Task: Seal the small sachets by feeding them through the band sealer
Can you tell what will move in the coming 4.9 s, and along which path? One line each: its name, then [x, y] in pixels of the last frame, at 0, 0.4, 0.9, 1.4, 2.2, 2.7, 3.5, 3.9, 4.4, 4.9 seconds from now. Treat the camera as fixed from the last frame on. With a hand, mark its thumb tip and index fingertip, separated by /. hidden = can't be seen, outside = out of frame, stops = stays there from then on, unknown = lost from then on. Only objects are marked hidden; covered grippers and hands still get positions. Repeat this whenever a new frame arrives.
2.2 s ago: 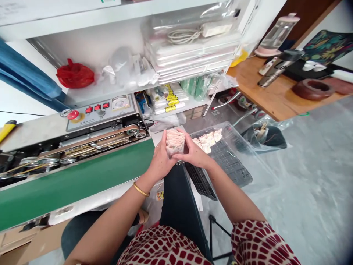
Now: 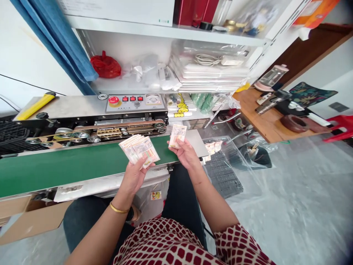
stack of small sachets: [140, 150] [136, 156] [145, 150] [144, 151] [143, 151] [145, 149] [144, 149] [145, 151] [143, 150] [147, 146]
small printed sachet: [178, 135] [171, 133] [129, 140] [129, 140] [129, 140] hidden hidden hidden hidden hidden
small printed sachet: hidden hidden [156, 147] [135, 146] [92, 146] [92, 146] hidden hidden hidden hidden
small printed sachet: hidden hidden hidden hidden [166, 133] [125, 141] [125, 141] [125, 141] hidden hidden
small printed sachet: hidden hidden hidden hidden hidden [167, 142] [123, 141] [123, 141] [123, 141] hidden
small printed sachet: hidden hidden hidden hidden hidden hidden [168, 140] [155, 137] stops
small printed sachet: hidden hidden hidden hidden hidden hidden hidden hidden [171, 135] [133, 140]
left hand: [147, 156]/[144, 148] [143, 160]/[140, 151] [153, 155]/[152, 147] [152, 156]/[151, 149] [150, 155]/[150, 149] [151, 152]/[152, 147] [151, 152]/[151, 148] [148, 151]/[149, 146] [149, 151]/[149, 150] [154, 148]/[155, 145]
right hand: [176, 140]/[175, 136] [168, 133]/[170, 133] [157, 151]/[154, 152] unknown

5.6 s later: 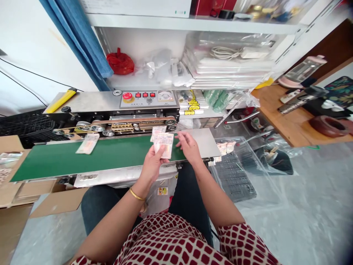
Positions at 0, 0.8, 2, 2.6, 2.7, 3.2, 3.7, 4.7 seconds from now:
stack of small sachets: [163, 145] [164, 145] [148, 136] hidden hidden hidden hidden hidden
stack of small sachets: [222, 149] [222, 149] [222, 149] [222, 149] [222, 149] [222, 149] [218, 157] [240, 156]
left hand: [166, 146]/[165, 144] [163, 147]/[163, 146] [192, 167]/[193, 165] [215, 175]/[211, 176] [215, 174]/[212, 176] [210, 179]/[209, 181] [210, 180]/[210, 183] [205, 174]/[207, 170]
right hand: [179, 135]/[176, 134] [179, 129]/[179, 130] [273, 157]/[272, 155] [217, 156]/[221, 153] [217, 156]/[221, 153] [218, 157]/[221, 155] [214, 163]/[215, 160] [233, 158]/[235, 153]

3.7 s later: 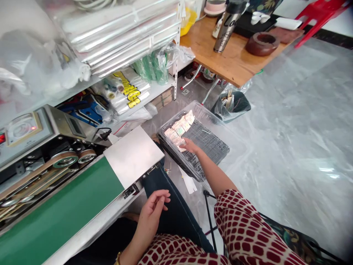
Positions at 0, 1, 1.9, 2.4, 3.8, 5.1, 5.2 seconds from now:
stack of small sachets: [179, 141] [184, 142] [117, 150] [112, 162] outside outside outside
small printed sachet: hidden hidden hidden hidden [85, 163] outside outside
small printed sachet: hidden hidden hidden hidden hidden [53, 215] [66, 201]
left hand: [163, 196]/[168, 193] [142, 208]/[146, 195] [139, 161]/[108, 133] [131, 171]/[121, 146] outside/[51, 229] [35, 254]/[47, 221] [40, 249]/[51, 219]
right hand: [180, 147]/[180, 142] [183, 144]/[186, 134] [125, 163]/[125, 124] [125, 168]/[125, 142] [81, 174]/[89, 161] [41, 240]/[60, 220] [61, 212]/[80, 197]

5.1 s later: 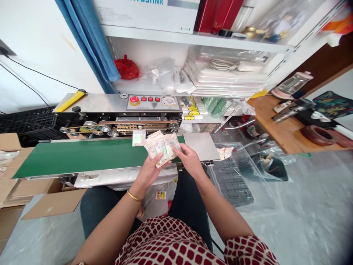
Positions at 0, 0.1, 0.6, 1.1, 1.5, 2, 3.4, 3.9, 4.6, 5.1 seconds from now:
stack of small sachets: [158, 148] [158, 149] [158, 149] [159, 149] [158, 150] [167, 154] [164, 149] [165, 146] [160, 147] [162, 146]
small printed sachet: [172, 144] [178, 142] [166, 136] [166, 136] [166, 136] [166, 136] hidden hidden hidden hidden
small printed sachet: hidden hidden hidden [188, 136] [169, 136] [169, 136] hidden hidden hidden hidden
small printed sachet: hidden hidden hidden hidden hidden hidden hidden hidden [194, 132] [66, 141]
left hand: [163, 153]/[163, 145] [162, 154]/[162, 146] [162, 155]/[161, 146] [165, 153]/[165, 147] [164, 156]/[164, 145] [174, 163]/[174, 164] [172, 156]/[172, 147] [168, 155]/[167, 145] [162, 152]/[160, 146] [165, 151]/[162, 146]
right hand: [172, 149]/[170, 148] [179, 144]/[179, 145] [179, 138]/[181, 134] [187, 139]/[189, 141] [181, 136]/[183, 134] [179, 142]/[174, 141] [173, 152]/[172, 147] [174, 150]/[174, 146] [188, 135]/[188, 138] [173, 150]/[171, 148]

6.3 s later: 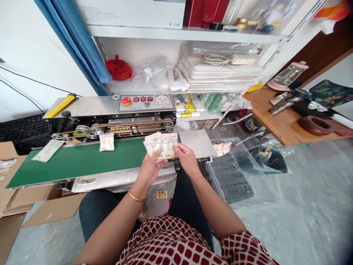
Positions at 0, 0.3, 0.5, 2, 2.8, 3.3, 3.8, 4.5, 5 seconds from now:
stack of small sachets: [154, 146] [152, 147] [153, 147] [162, 150] [160, 148] [161, 146] [155, 149] [162, 146] [158, 149]
small printed sachet: [170, 144] [182, 134] [168, 135] [34, 153] hidden hidden hidden hidden hidden
small printed sachet: hidden hidden hidden hidden hidden hidden [175, 133] [121, 141] [121, 141]
small printed sachet: hidden hidden hidden hidden hidden hidden hidden [170, 144] [168, 134]
left hand: [162, 149]/[161, 144] [157, 149]/[155, 144] [158, 150]/[156, 145] [167, 153]/[167, 146] [170, 157]/[168, 146] [162, 152]/[160, 144] [159, 151]/[157, 146] [165, 150]/[164, 145] [163, 149]/[161, 145]
right hand: [174, 146]/[171, 149] [183, 134]/[182, 137] [176, 130]/[177, 131] [172, 147]/[168, 142] [164, 154]/[166, 148] [166, 151]/[167, 144] [176, 133]/[176, 135] [171, 148]/[167, 147] [177, 131]/[178, 131]

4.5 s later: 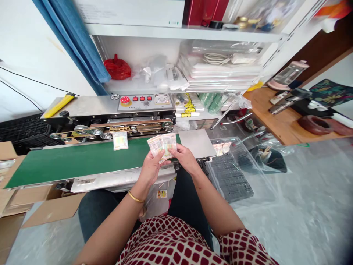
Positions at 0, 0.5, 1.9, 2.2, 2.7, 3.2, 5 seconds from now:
stack of small sachets: [162, 146] [158, 150] [171, 132] [150, 136] hidden hidden hidden
small printed sachet: [170, 144] [168, 134] [48, 150] hidden hidden hidden hidden
left hand: [165, 150]/[164, 145] [162, 149]/[161, 145] [165, 151]/[167, 146] [177, 157]/[179, 153] [203, 168]/[203, 168] [215, 174]/[214, 178] [211, 174]/[211, 177]
right hand: [171, 148]/[167, 147] [177, 131]/[178, 130] [174, 135]/[174, 138] [255, 128]/[250, 127] unknown

